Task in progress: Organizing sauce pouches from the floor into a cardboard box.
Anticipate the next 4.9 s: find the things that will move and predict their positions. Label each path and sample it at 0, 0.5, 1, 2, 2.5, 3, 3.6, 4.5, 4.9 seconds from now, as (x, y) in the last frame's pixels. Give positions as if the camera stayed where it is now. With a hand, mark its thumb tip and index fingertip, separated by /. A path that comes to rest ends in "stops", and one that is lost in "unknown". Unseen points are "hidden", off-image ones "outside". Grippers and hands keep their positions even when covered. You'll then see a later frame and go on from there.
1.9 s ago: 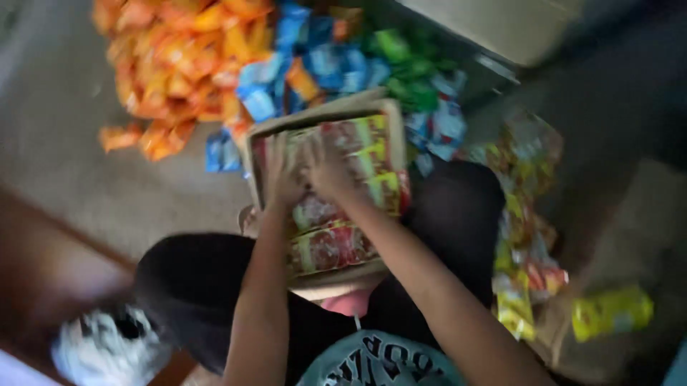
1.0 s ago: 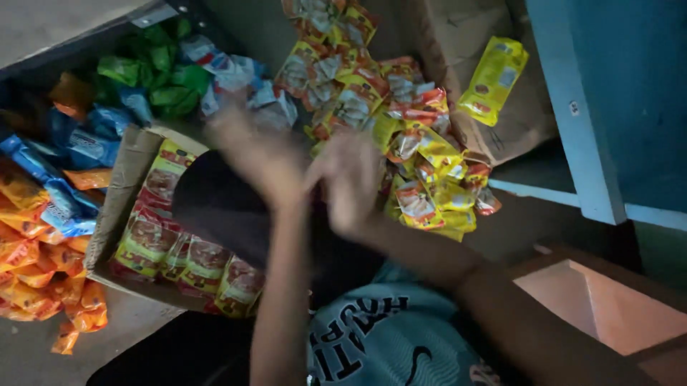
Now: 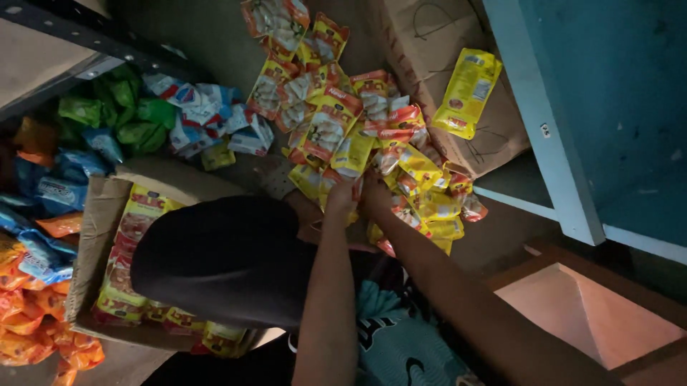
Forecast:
red and yellow Select sauce pouch: hidden hidden (356, 195) (52, 367) (23, 363) outside (12, 354) (34, 377) (5, 377)
left hand: (359, 191)/(354, 189) (346, 171)/(352, 185) (342, 157)/(348, 155) outside/(33, 355) outside outside (20, 369)/(22, 351) outside outside
right hand: (362, 199)/(368, 171) (364, 216)/(357, 198) (357, 190)/(360, 189) (14, 357)/(24, 342) outside/(5, 309) outside outside outside (4, 383)/outside

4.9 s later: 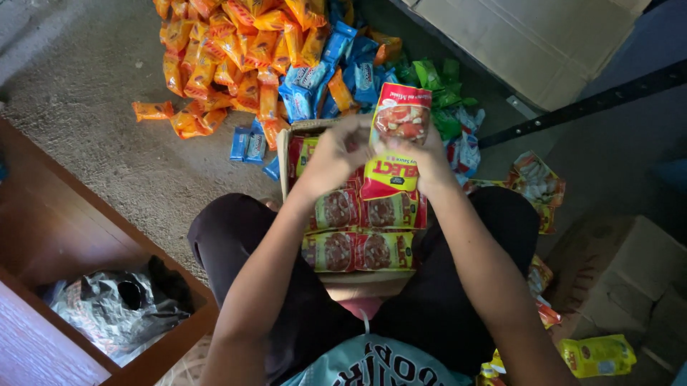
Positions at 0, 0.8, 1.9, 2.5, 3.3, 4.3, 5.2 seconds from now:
red and yellow Select sauce pouch: (395, 143) (380, 180) (374, 131) (333, 173) (333, 179) (328, 187) (328, 187)
left hand: (378, 142)/(378, 133) (358, 121)/(362, 117) (333, 113)/(329, 123) (307, 161)/(293, 161) (334, 169)/(327, 143) (335, 148)/(316, 102) (298, 144)/(296, 145)
right hand: (391, 144)/(397, 115) (365, 183)/(364, 146) (418, 112)/(412, 122) (365, 149)/(366, 156) (342, 169)/(347, 143) (349, 123)/(349, 118) (353, 150)/(362, 153)

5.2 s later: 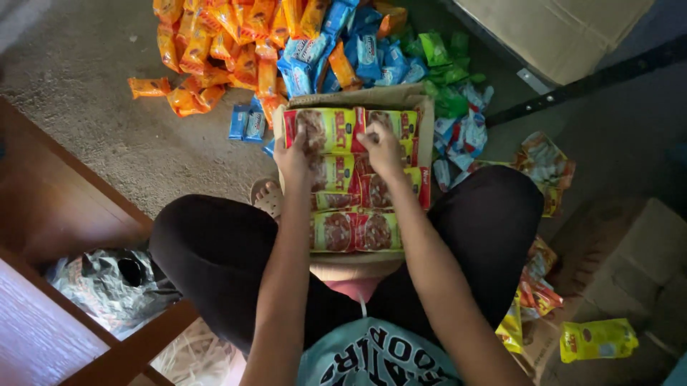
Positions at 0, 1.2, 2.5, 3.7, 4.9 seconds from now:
left hand: (300, 127)/(298, 127) (328, 134)/(311, 112) (583, 218)/(588, 209) (517, 234)/(508, 235) (554, 238)/(554, 237)
right hand: (358, 134)/(367, 136) (332, 151)/(341, 121) (484, 280)/(486, 275) (462, 265)/(452, 261) (577, 290)/(571, 268)

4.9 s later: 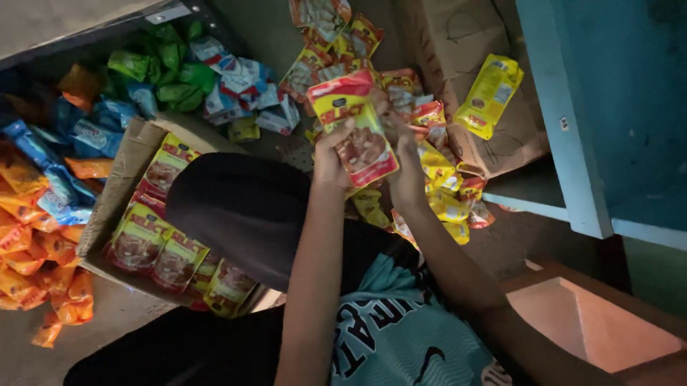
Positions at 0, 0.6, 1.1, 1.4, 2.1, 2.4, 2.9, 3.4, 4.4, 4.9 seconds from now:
red and yellow Select sauce pouch: (353, 130) (260, 229) (252, 329) (209, 317) (217, 250) (219, 252) (217, 262) (218, 271) (226, 266) (193, 293)
left hand: (349, 120)/(355, 113) (243, 224)/(252, 212) (244, 326)/(247, 306) (195, 348)/(210, 318) (197, 272)/(199, 264) (196, 278)/(188, 271) (185, 288)/(185, 284) (185, 297)/(192, 300) (223, 264)/(189, 266) (168, 240)/(102, 258)
right hand: (402, 140)/(391, 121) (298, 250)/(293, 220) (221, 310)/(218, 292) (167, 280)/(187, 274) (198, 225)/(213, 221) (214, 211)/(224, 211) (219, 219)/(218, 221) (229, 237)/(234, 230) (226, 279)/(214, 248) (248, 215)/(248, 209)

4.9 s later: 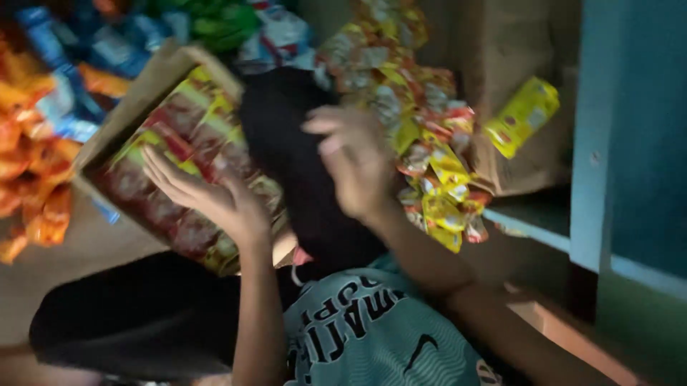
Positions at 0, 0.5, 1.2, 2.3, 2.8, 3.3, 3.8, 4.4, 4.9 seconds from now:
yellow and orange pouch with white food picture: hidden (393, 97) (433, 114) (435, 89) stops
left hand: (225, 157)/(156, 158) (373, 130)/(381, 131) (415, 130)/(414, 126) (373, 134)/(370, 134) (388, 131)/(388, 129) (393, 123)/(394, 123) (386, 127)/(385, 123) (390, 117)/(392, 118) (388, 117)/(389, 125)
right hand: (324, 143)/(319, 139) (393, 182)/(402, 170) (440, 147)/(440, 140) (406, 162)/(420, 158) (433, 185)/(440, 181) (424, 171)/(425, 170) (409, 174)/(417, 170) (467, 193)/(466, 189) (441, 155)/(466, 142)

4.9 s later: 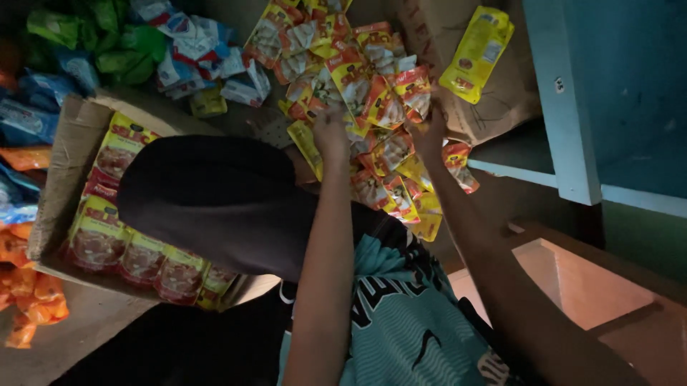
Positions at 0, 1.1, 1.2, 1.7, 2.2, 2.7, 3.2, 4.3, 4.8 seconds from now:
left hand: (334, 110)/(340, 115) (327, 120)/(322, 113) (327, 120)/(320, 114) (305, 111)/(276, 107) (318, 126)/(303, 126) (317, 125)/(297, 109) (310, 130)/(301, 126) (317, 131)/(315, 136) (341, 144)/(336, 154)
right hand: (408, 124)/(431, 103) (372, 87)/(390, 68) (373, 99)/(385, 92) (384, 105)/(389, 97) (382, 100)/(389, 90) (380, 198)/(383, 171) (369, 182)/(367, 175) (384, 174)/(390, 171) (348, 117)/(346, 120)

